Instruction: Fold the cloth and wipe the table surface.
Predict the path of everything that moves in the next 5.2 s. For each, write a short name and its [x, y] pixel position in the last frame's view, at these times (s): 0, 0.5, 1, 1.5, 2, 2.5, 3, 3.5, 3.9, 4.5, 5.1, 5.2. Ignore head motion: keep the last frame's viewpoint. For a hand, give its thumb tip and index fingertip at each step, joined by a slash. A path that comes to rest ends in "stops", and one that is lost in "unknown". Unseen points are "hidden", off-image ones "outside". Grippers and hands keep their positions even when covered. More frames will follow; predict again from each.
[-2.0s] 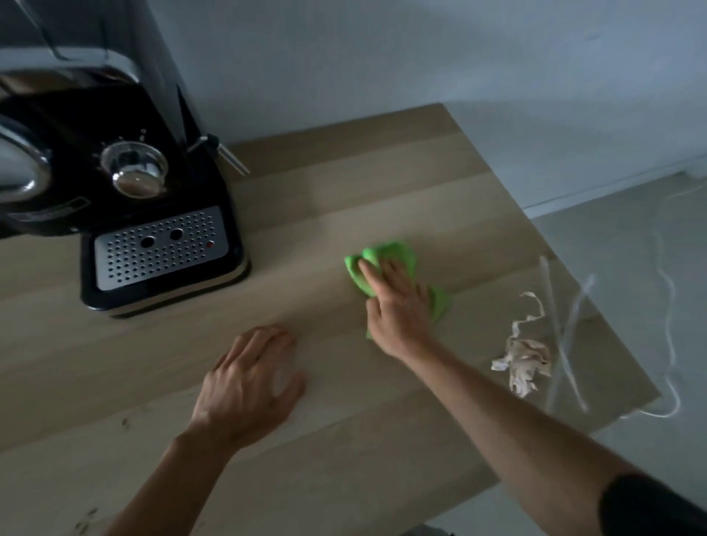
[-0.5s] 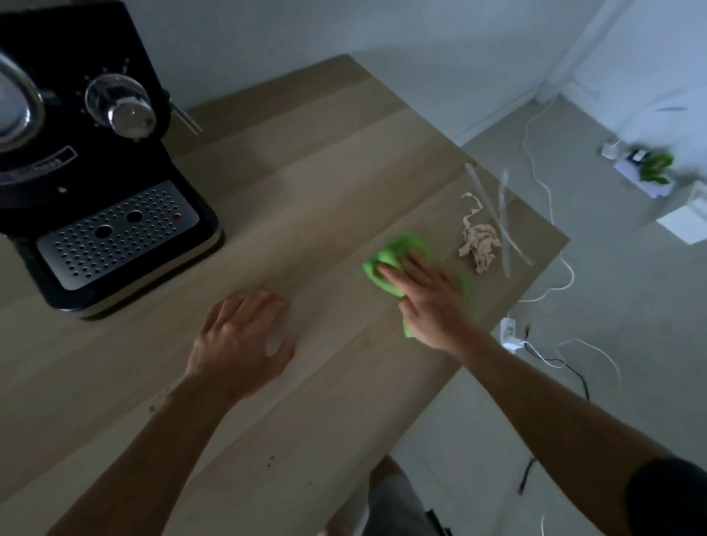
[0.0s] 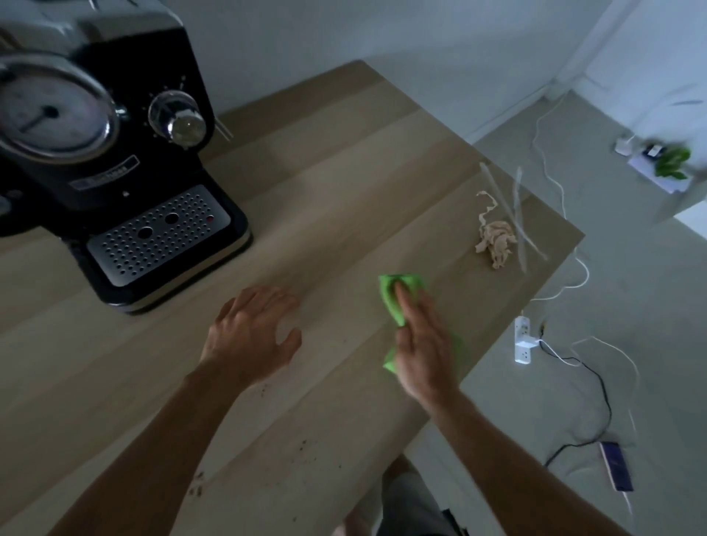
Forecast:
green cloth: [411, 318] [350, 225] [302, 198] [279, 269] [265, 278] [258, 283] [304, 328] [381, 352] [318, 310] [215, 315] [180, 339] [149, 336]
left hand: [296, 334]/[291, 306] [229, 347]/[224, 318] [227, 351]/[223, 324] [224, 351]/[222, 324] [208, 372]/[208, 342] [195, 382]/[196, 355] [190, 379]/[196, 355] [183, 379]/[193, 360] [139, 399]/[150, 367] [128, 433]/[139, 400] [119, 445]/[127, 410] [119, 448]/[126, 412]
right hand: [401, 325]/[400, 287] [330, 232]/[323, 203] [289, 197]/[270, 176] [263, 295]/[235, 267] [245, 307]/[222, 271] [245, 309]/[216, 277] [293, 352]/[270, 322] [364, 384]/[351, 334] [310, 316]/[304, 278] [216, 339]/[190, 321] [182, 342]/[149, 342] [154, 347]/[122, 347]

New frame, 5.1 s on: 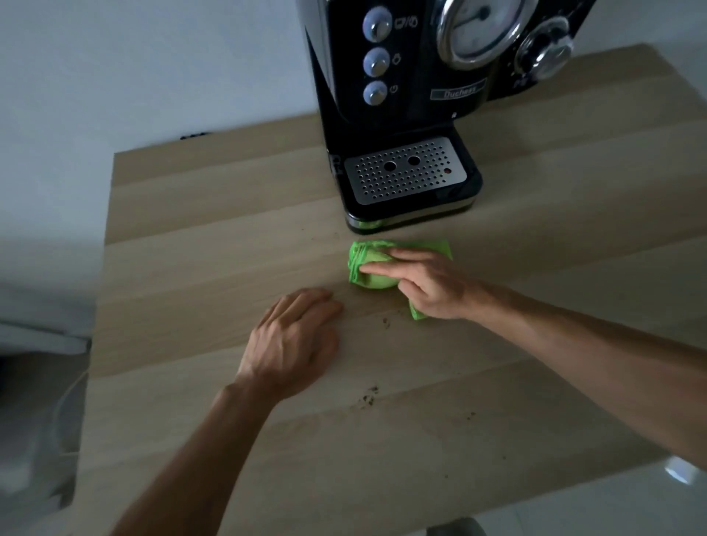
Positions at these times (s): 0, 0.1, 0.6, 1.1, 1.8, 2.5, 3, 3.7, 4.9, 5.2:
green cloth: [392, 269] [370, 255] [357, 263] [271, 130] [277, 140] [296, 240] [267, 132] [268, 189] [209, 253] [139, 166]
left hand: [329, 332]/[335, 307] [328, 333]/[334, 308] [314, 340]/[311, 311] [292, 312]/[285, 279] [279, 303]/[277, 267] [265, 311]/[262, 274] [263, 316]/[262, 277] [245, 330]/[243, 292] [209, 372]/[203, 333] [204, 373]/[197, 335]
right hand: [395, 272]/[365, 260] [374, 265]/[345, 255] [370, 263]/[336, 248] [273, 127]/[265, 110] [286, 144]/[279, 116] [312, 247]/[281, 220] [276, 144]/[258, 116] [276, 186]/[259, 149] [232, 258]/[194, 257] [143, 177]/[114, 155]

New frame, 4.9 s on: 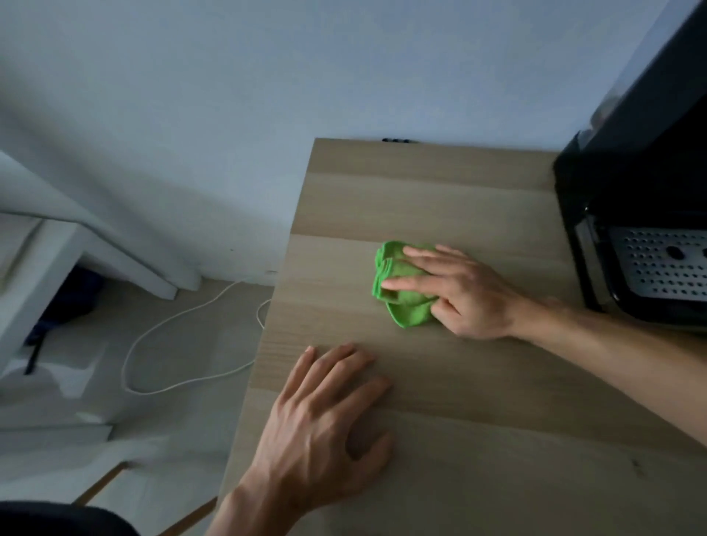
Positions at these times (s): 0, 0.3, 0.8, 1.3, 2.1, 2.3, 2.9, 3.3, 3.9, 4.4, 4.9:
green cloth: [409, 283] [340, 159] [426, 309] [507, 368] [328, 350] [298, 409] [339, 444] [322, 460] [291, 492] [384, 421] outside
left hand: [392, 438]/[388, 382] [385, 436]/[382, 382] [384, 446]/[375, 389] [424, 505]/[401, 440] outside/[376, 495] outside/[373, 507] outside outside outside outside/[355, 498] outside/[329, 508]
right hand: [438, 300]/[386, 281] [342, 172]/[321, 140] [461, 309]/[401, 300] [544, 384]/[471, 348] [356, 365]/[293, 344] [330, 421]/[270, 427] [371, 457]/[306, 470] [349, 477]/[279, 486] [321, 505]/[249, 521] [428, 421]/[368, 454] outside

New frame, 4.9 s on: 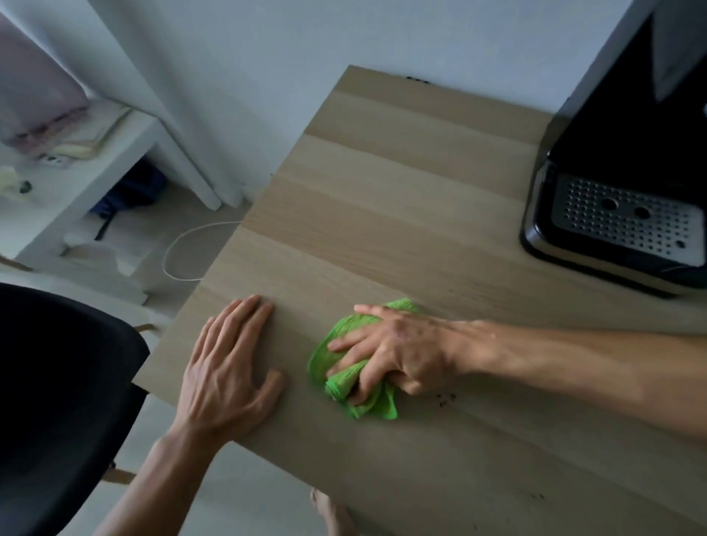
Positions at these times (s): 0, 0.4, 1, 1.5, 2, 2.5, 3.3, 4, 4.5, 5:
green cloth: [359, 358] [429, 266] [505, 294] [594, 358] [451, 275] [417, 299] [549, 358] [423, 357] [545, 386] [490, 323]
left hand: [281, 368]/[267, 305] [361, 363]/[349, 297] [389, 364]/[379, 296] [388, 370]/[379, 297] [387, 370]/[380, 296] [369, 357]/[364, 291] [370, 357]/[361, 291] [360, 362]/[360, 296] [403, 431]/[419, 356] [399, 428]/[415, 355]
right hand: [391, 377]/[353, 392] [460, 279]/[406, 268] [534, 307]/[488, 280] [601, 388]/[591, 329] [477, 287]/[434, 260] [444, 314]/[399, 298] [556, 372]/[552, 316] [456, 364]/[409, 347] [572, 410]/[531, 358] [506, 340]/[512, 270]

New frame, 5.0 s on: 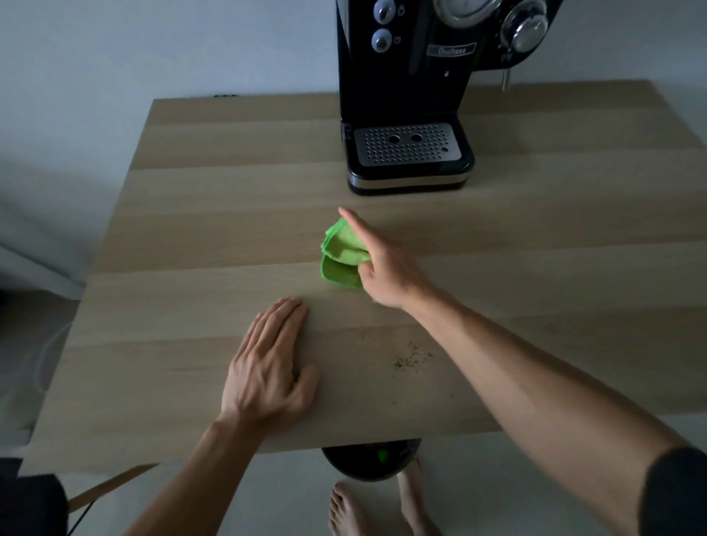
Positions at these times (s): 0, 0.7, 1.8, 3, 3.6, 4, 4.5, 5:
green cloth: [347, 254] [316, 298] [356, 375] [398, 355] [371, 393] [358, 419] [415, 367] [370, 463]
left hand: [307, 365]/[302, 306] [286, 356]/[269, 310] [289, 361]/[287, 311] [310, 389]/[316, 331] [303, 380]/[314, 330] stops
right hand: [364, 261]/[342, 207] [342, 293]/[298, 286] [385, 371]/[342, 360] [423, 371]/[397, 335] [391, 407]/[350, 378] [380, 418]/[337, 406] [439, 390]/[415, 347] [402, 480]/[372, 436]

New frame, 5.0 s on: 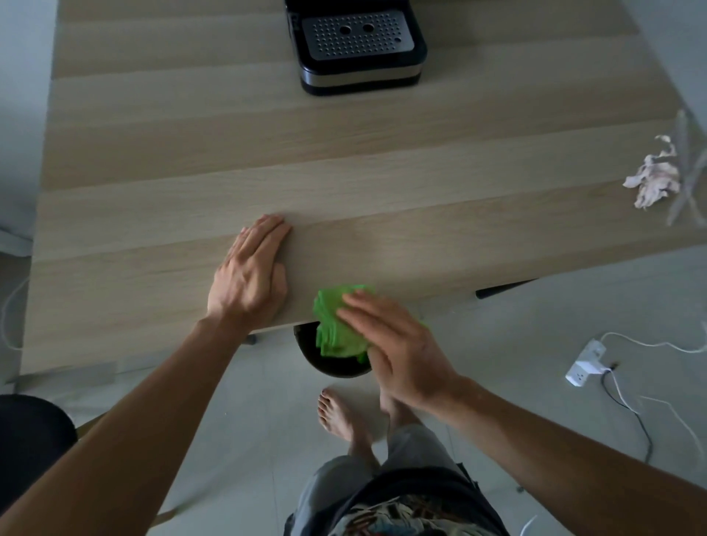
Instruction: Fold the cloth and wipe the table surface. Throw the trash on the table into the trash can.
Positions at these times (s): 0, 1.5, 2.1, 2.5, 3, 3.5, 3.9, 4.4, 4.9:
green cloth: [345, 320] [350, 276] [362, 260] [362, 260] [363, 257] [350, 237] stops
crumpled paper: [653, 179] [653, 179] [653, 179] [653, 179] [653, 179] [653, 179] [653, 179] [668, 181] [658, 168]
left hand: [277, 263]/[282, 228] [325, 234]/[329, 214] [371, 283]/[357, 240] [372, 297]/[344, 230] [377, 293]/[343, 229] [438, 228]/[406, 183] [650, 166]/[610, 120] [683, 194]/[661, 180] [656, 185]/[668, 172]
right hand: [372, 329]/[345, 302] [356, 266]/[376, 235] [415, 276]/[405, 241] [405, 277]/[410, 229] [407, 275]/[410, 222] [515, 204]/[501, 160] [667, 182]/[675, 147] [695, 184]/[698, 164] outside/[694, 175]

